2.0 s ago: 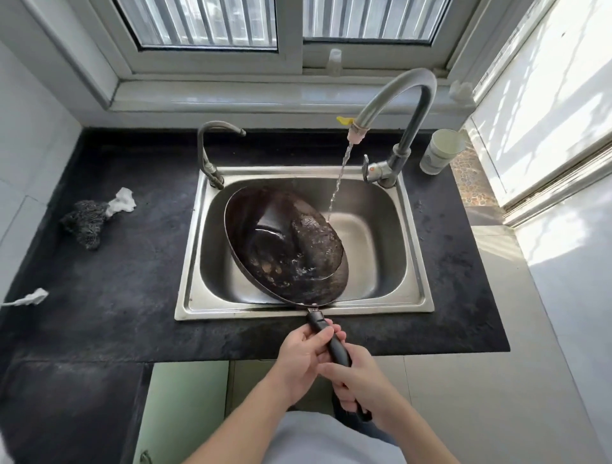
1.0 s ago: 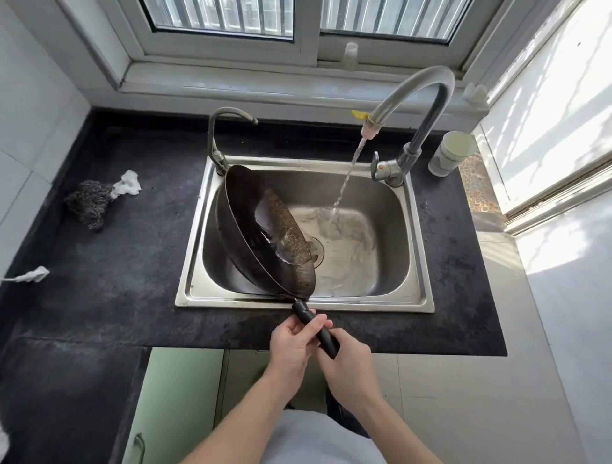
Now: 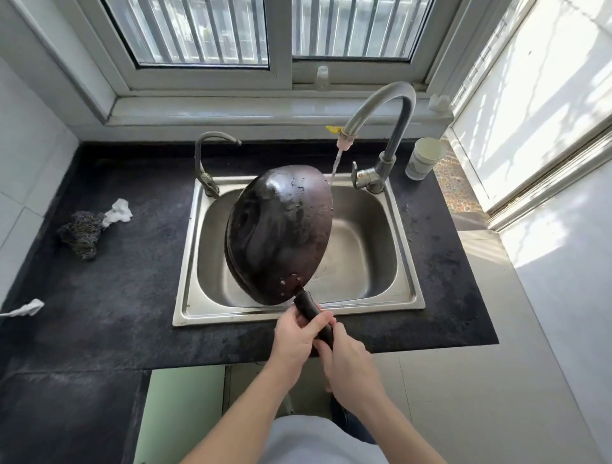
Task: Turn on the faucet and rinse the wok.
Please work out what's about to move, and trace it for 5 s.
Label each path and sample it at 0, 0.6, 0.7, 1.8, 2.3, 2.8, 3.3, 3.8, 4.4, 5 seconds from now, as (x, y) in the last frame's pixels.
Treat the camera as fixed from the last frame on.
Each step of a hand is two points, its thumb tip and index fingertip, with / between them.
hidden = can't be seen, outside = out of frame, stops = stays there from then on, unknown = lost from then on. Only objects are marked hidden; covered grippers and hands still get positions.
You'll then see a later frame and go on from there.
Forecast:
dark wok with black handle: (280, 234) (301, 222) (304, 218) (329, 180) (340, 174) (317, 171) (310, 187) (325, 213) (356, 225) (342, 220)
left hand: (330, 315)/(324, 311) (339, 300)/(339, 293) (343, 297)/(344, 291) (379, 247)/(374, 241) (395, 235)/(392, 232) (374, 234)/(372, 231) (369, 251)/(365, 249) (379, 291)/(377, 286) (399, 325)/(394, 315) (391, 310)/(388, 302)
right hand: (317, 339)/(323, 335) (334, 324)/(335, 310) (338, 320)/(340, 306) (374, 273)/(373, 267) (388, 259)/(383, 258) (372, 257)/(370, 256) (370, 272)/(366, 268) (375, 314)/(374, 289) (384, 354)/(389, 349) (371, 337)/(377, 331)

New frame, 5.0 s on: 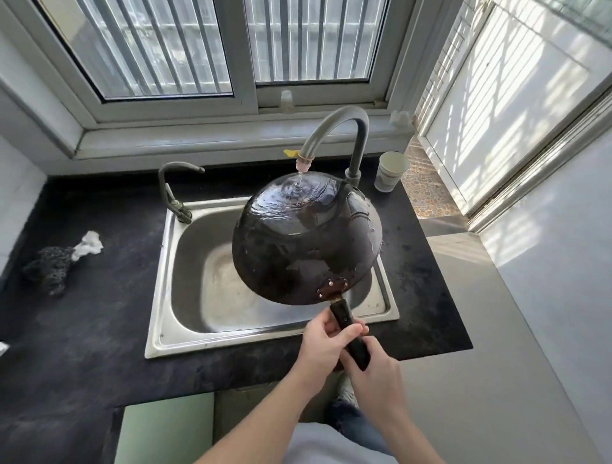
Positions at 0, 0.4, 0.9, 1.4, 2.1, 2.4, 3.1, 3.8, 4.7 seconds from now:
dark wok with black handle: (307, 239) (295, 242) (295, 241) (273, 236) (268, 259) (292, 251) (321, 234) (282, 249) (249, 261)
left hand: (359, 326)/(356, 317) (354, 316)/(355, 310) (353, 321)/(355, 316) (335, 318)/(337, 313) (338, 333)/(336, 331) (349, 328)/(347, 331) (364, 311)/(368, 311) (347, 308)/(349, 312) (315, 348)/(312, 341)
right hand: (341, 354)/(347, 348) (343, 346)/(347, 350) (343, 352)/(344, 355) (327, 352)/(329, 349) (326, 355)/(333, 379) (338, 348)/(339, 371) (356, 329)/(355, 349) (338, 336)/(347, 339) (300, 363)/(294, 364)

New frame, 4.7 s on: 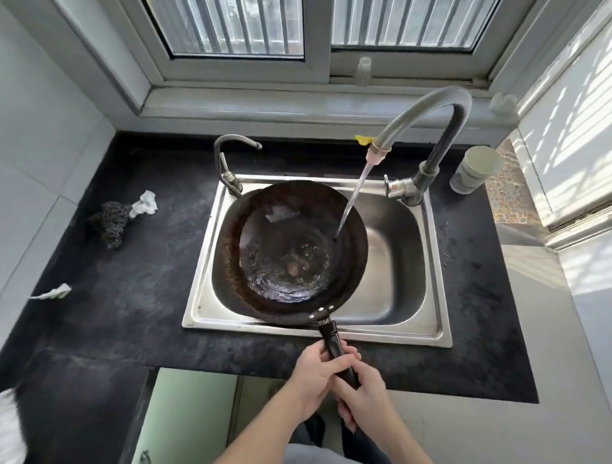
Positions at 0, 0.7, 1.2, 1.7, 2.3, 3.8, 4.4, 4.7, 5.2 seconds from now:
dark wok with black handle: (295, 253) (317, 243) (315, 244) (316, 244) (312, 245) (301, 264) (328, 247) (300, 244) (287, 250)
left hand: (350, 362)/(348, 351) (351, 354)/(348, 352) (352, 355)/(345, 350) (352, 355)/(346, 350) (352, 354)/(347, 350) (351, 362)/(351, 360) (381, 348)/(379, 343) (347, 345)/(346, 345) (352, 352)/(351, 346)
right hand: (332, 375)/(326, 377) (322, 378)/(322, 379) (383, 230)/(380, 190) (393, 222)/(392, 176) (333, 381)/(336, 397) (335, 384)/(336, 408) (360, 372)/(361, 363) (327, 368)/(327, 383) (332, 394)/(338, 400)

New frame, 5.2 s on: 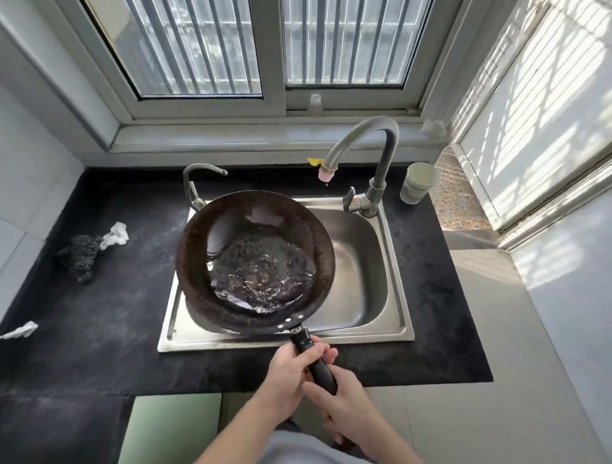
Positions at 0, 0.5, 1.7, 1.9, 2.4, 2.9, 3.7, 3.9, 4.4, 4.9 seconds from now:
dark wok with black handle: (255, 263) (257, 261) (264, 241) (265, 246) (255, 250) (255, 256) (256, 258) (261, 260) (265, 263) (272, 262)
left hand: (322, 351)/(321, 346) (319, 349)/(314, 344) (327, 337)/(326, 325) (327, 338)/(324, 330) (324, 346)/(319, 340) (315, 351)/(312, 348) (303, 348)/(309, 356) (303, 351)/(307, 356) (301, 350)/(308, 354) (301, 350)/(306, 350)
right hand: (306, 392)/(312, 396) (297, 392)/(306, 389) (310, 364)/(320, 369) (309, 363)/(319, 372) (309, 369)/(317, 382) (302, 374)/(306, 388) (293, 374)/(297, 396) (295, 375)/(301, 396) (292, 372)/(290, 386) (292, 370)/(291, 379)

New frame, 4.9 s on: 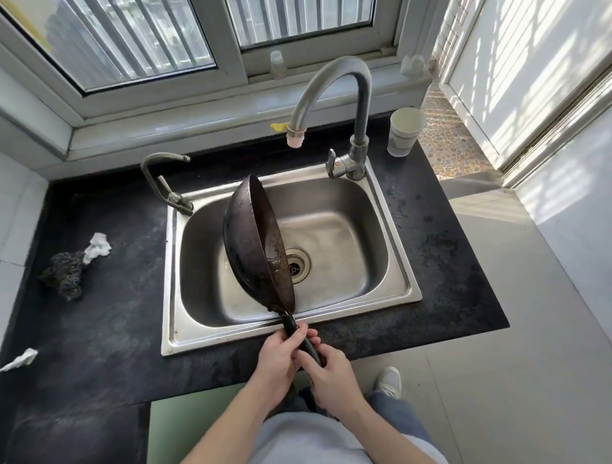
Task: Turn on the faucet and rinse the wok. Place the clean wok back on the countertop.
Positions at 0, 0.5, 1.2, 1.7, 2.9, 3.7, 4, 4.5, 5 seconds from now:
dark wok with black handle: (258, 246) (251, 239) (252, 242) (239, 227) (262, 227) (198, 422) outside hidden hidden
left hand: (304, 330)/(310, 329) (302, 329)/(307, 327) (304, 321)/(306, 316) (307, 306)/(318, 303) (328, 306)/(334, 305) (363, 448)/(354, 435) outside outside unknown
right hand: (298, 352)/(298, 361) (295, 356)/(302, 368) (295, 344)/(295, 343) (311, 326)/(312, 323) (317, 344)/(327, 359) outside outside unknown

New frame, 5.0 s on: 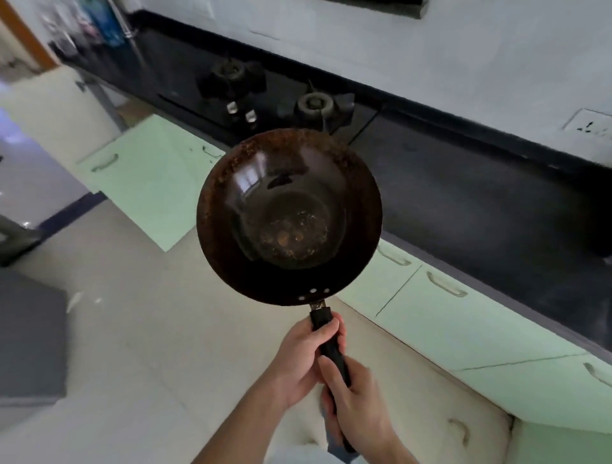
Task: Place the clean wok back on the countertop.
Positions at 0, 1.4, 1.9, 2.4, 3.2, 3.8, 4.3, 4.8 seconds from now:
dark wok with black handle: (290, 218) outside outside outside outside (27, 36) (76, 12) (110, 12)
left hand: (338, 326)/(343, 328) (39, 188)/(46, 188) (7, 161)/(14, 161) outside/(2, 121) outside/(1, 87) (18, 73)/(17, 75) (71, 49)/(70, 52) (100, 45)/(96, 46)
right hand: (323, 363)/(325, 391) (39, 209)/(43, 219) (2, 175)/(6, 183) outside outside (3, 80)/outside (54, 51)/(47, 58) (82, 42)/(71, 45)

